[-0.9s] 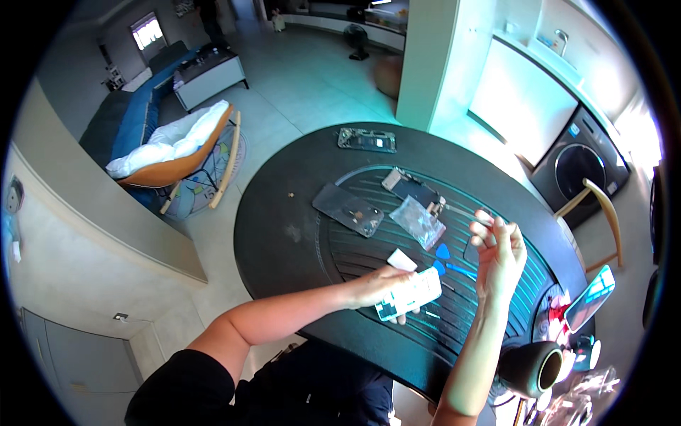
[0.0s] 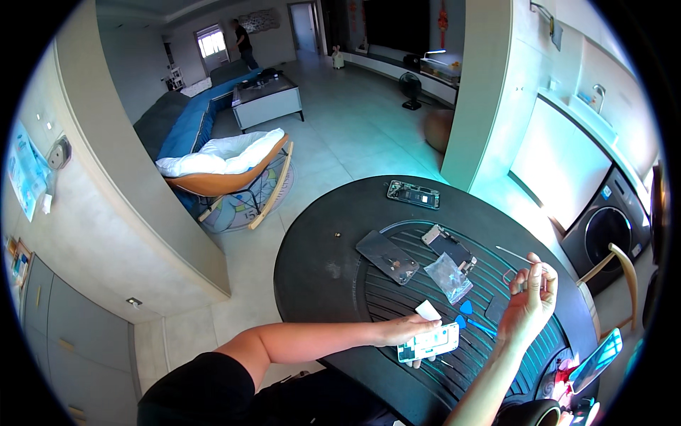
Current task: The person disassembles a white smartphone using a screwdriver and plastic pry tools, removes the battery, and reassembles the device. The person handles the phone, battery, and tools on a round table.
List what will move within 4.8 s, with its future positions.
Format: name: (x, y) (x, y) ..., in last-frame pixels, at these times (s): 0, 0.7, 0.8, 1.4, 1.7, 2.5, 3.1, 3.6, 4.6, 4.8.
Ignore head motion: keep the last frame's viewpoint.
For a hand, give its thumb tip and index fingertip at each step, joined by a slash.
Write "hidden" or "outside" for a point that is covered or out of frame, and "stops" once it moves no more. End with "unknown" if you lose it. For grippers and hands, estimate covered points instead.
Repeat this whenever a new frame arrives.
white smartphone with black screen: (428, 343) (428, 343) (428, 343) (443, 299) (428, 292) (423, 293) (428, 307) (432, 305) (416, 307) (419, 316)
thin metal screwdriver: (520, 258) (518, 259) (517, 260) (492, 275) (490, 283) (473, 280) (494, 278) (499, 278) (475, 338) (475, 336)
left hand: (438, 321)/(443, 341) (439, 320)/(443, 341) (440, 321)/(444, 340) (429, 316)/(441, 282) (429, 315)/(430, 266) (436, 321)/(429, 266) (432, 308)/(433, 279) (424, 302)/(435, 279) (415, 265)/(456, 304) (416, 268)/(457, 301)
right hand: (540, 266)/(539, 265) (537, 265)/(536, 265) (537, 265)/(535, 263) (515, 268)/(514, 264) (510, 275)/(509, 272) (483, 276)/(479, 263) (519, 268)/(509, 270) (521, 268)/(509, 267) (496, 332)/(488, 331) (495, 332)/(487, 331)

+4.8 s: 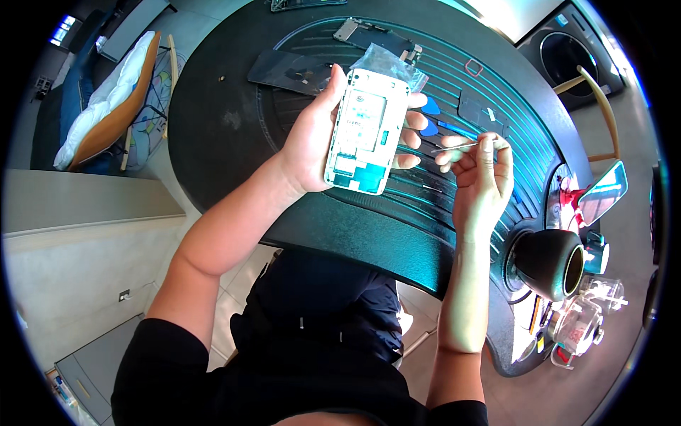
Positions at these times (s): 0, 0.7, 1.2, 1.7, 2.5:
thin metal screwdriver: (462, 146) (452, 148) (455, 157) (448, 158) hidden
left hand: (333, 63)/(417, 97) (338, 61)/(417, 99) (349, 73)/(415, 111) (345, 72)/(422, 108) (350, 78)/(409, 114)
right hand: (489, 139)/(477, 138) (463, 136)/(460, 152) (455, 138)/(441, 128) (428, 137)/(415, 129) unknown

